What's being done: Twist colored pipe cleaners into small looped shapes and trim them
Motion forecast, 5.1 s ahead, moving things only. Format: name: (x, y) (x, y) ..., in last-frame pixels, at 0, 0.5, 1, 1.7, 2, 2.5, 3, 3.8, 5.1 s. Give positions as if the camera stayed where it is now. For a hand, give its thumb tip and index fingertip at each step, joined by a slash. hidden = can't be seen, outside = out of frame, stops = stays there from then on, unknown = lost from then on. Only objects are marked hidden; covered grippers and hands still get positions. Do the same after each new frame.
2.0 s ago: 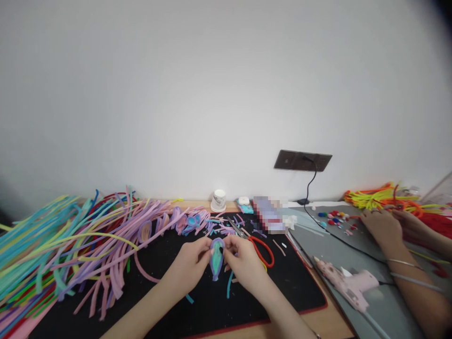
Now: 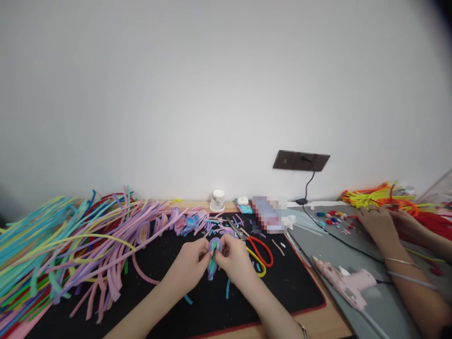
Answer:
teal and purple pipe cleaner loop: (213, 257) (213, 255) (215, 257) (208, 249) (209, 254) (208, 246) (207, 252) (208, 256) (181, 219)
left hand: (210, 251)/(206, 259) (212, 247)/(213, 253) (212, 246)/(207, 256) (219, 254)/(214, 265) (217, 252)/(217, 269) (215, 245)/(215, 258) (216, 250)/(211, 262) (218, 256)/(212, 269) (192, 234)/(191, 246)
right hand: (218, 253)/(220, 253) (218, 248)/(218, 250) (220, 248)/(220, 252) (213, 246)/(206, 242) (213, 239)/(207, 241) (212, 238)/(214, 241) (216, 245)/(217, 247) (212, 240)/(211, 239) (202, 220)/(198, 228)

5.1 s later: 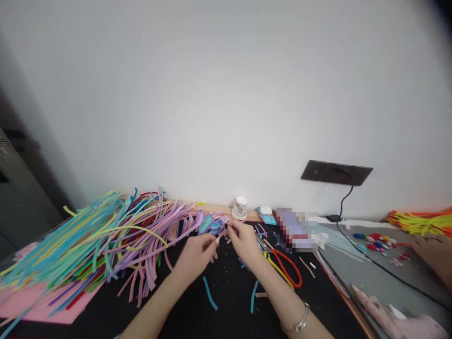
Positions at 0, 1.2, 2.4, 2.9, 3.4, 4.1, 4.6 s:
pink pipe cleaner: hidden hidden (181, 180) (188, 179) (201, 198) (242, 237) (247, 242)
left hand: (220, 240)/(218, 252) (170, 218)/(168, 223) (170, 187)/(170, 190) (177, 184)/(177, 189) (201, 187)/(200, 192) (237, 224)/(234, 228) (232, 226)/(229, 232)
right hand: (229, 227)/(224, 234) (247, 240)/(246, 249) (194, 245)/(188, 224) (147, 251)/(144, 234) (194, 235)/(196, 230) (254, 230)/(252, 242) (276, 222)/(274, 239)

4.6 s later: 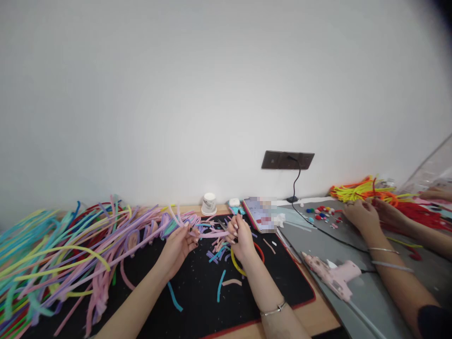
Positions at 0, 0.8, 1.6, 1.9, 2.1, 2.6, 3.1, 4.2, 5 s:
pink pipe cleaner: (210, 234) (204, 227) (205, 227) (205, 226) (207, 226) (206, 224) (215, 220) (204, 232) (202, 243)
left hand: (193, 223)/(192, 229) (172, 215)/(171, 221) (172, 217)/(171, 223) (169, 216)/(170, 221) (165, 218)/(168, 222) (168, 215)/(169, 222) (186, 218)/(194, 214) (194, 228)/(195, 228) (204, 235)/(207, 237)
right hand: (237, 210)/(236, 227) (247, 207)/(244, 226) (250, 210)/(250, 225) (254, 209)/(252, 226) (251, 212)/(252, 227) (249, 210)/(252, 226) (243, 212)/(246, 227) (204, 237)/(203, 234) (209, 230)/(207, 235)

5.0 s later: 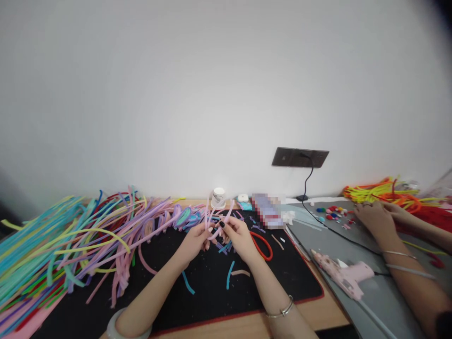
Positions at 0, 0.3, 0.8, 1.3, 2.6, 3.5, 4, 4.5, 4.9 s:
pink pipe cleaner: (213, 234) (217, 236) (220, 238) (223, 240) (224, 234) (226, 233) (225, 239) (222, 227) (216, 222)
left hand: (216, 227)/(217, 229) (222, 235)/(220, 242) (225, 246)/(227, 251) (226, 257)/(229, 257) (221, 258)/(214, 256) (225, 247)/(226, 253) (225, 259)/(226, 269) (208, 235)/(211, 236) (197, 222)/(199, 220)
right hand: (221, 222)/(218, 227) (222, 222)/(220, 225) (220, 224)/(217, 228) (222, 226)/(228, 224) (230, 217)/(230, 223) (233, 213)/(232, 219) (230, 217)/(233, 224) (238, 217)/(240, 222) (232, 219)/(237, 222)

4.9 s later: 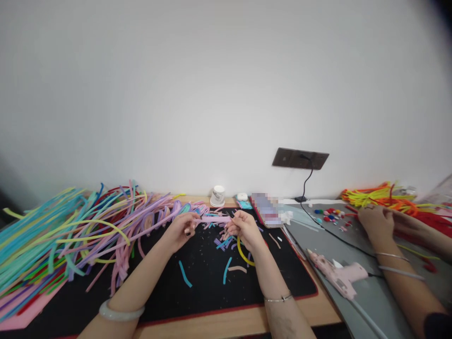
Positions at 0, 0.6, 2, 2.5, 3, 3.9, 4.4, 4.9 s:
pink pipe cleaner: (215, 219) (209, 211) hidden hidden (175, 225) (191, 231) (193, 236) (196, 236)
purple pipe cleaner: hidden hidden hidden (129, 199) (192, 193) (214, 213) (217, 216) (217, 219)
left hand: (196, 218)/(198, 217) (209, 217)/(209, 204) (191, 207)/(187, 223) unknown
right hand: (230, 216)/(235, 220) (225, 215)/(230, 219) (141, 219)/(133, 230) (135, 211)/(133, 214) (159, 189)/(161, 195) (229, 219)/(230, 228) (232, 222)/(232, 232) unknown

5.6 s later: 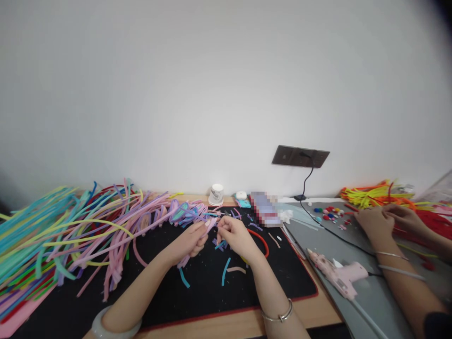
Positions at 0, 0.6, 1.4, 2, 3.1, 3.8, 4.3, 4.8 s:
pink pipe cleaner: (199, 236) (199, 237) (189, 230) hidden (216, 243) (214, 238) stops
purple pipe cleaner: (215, 221) (216, 222) (212, 212) (220, 222) (225, 236) (228, 227) stops
left hand: (211, 223)/(205, 236) (211, 223)/(203, 237) (199, 211)/(188, 224) unknown
right hand: (220, 232)/(219, 233) (220, 232)/(219, 235) (252, 214)/(236, 208) (227, 223)/(227, 223) (215, 230)/(220, 229) (224, 216)/(228, 220) (227, 214)/(230, 218) (228, 213)/(231, 219)

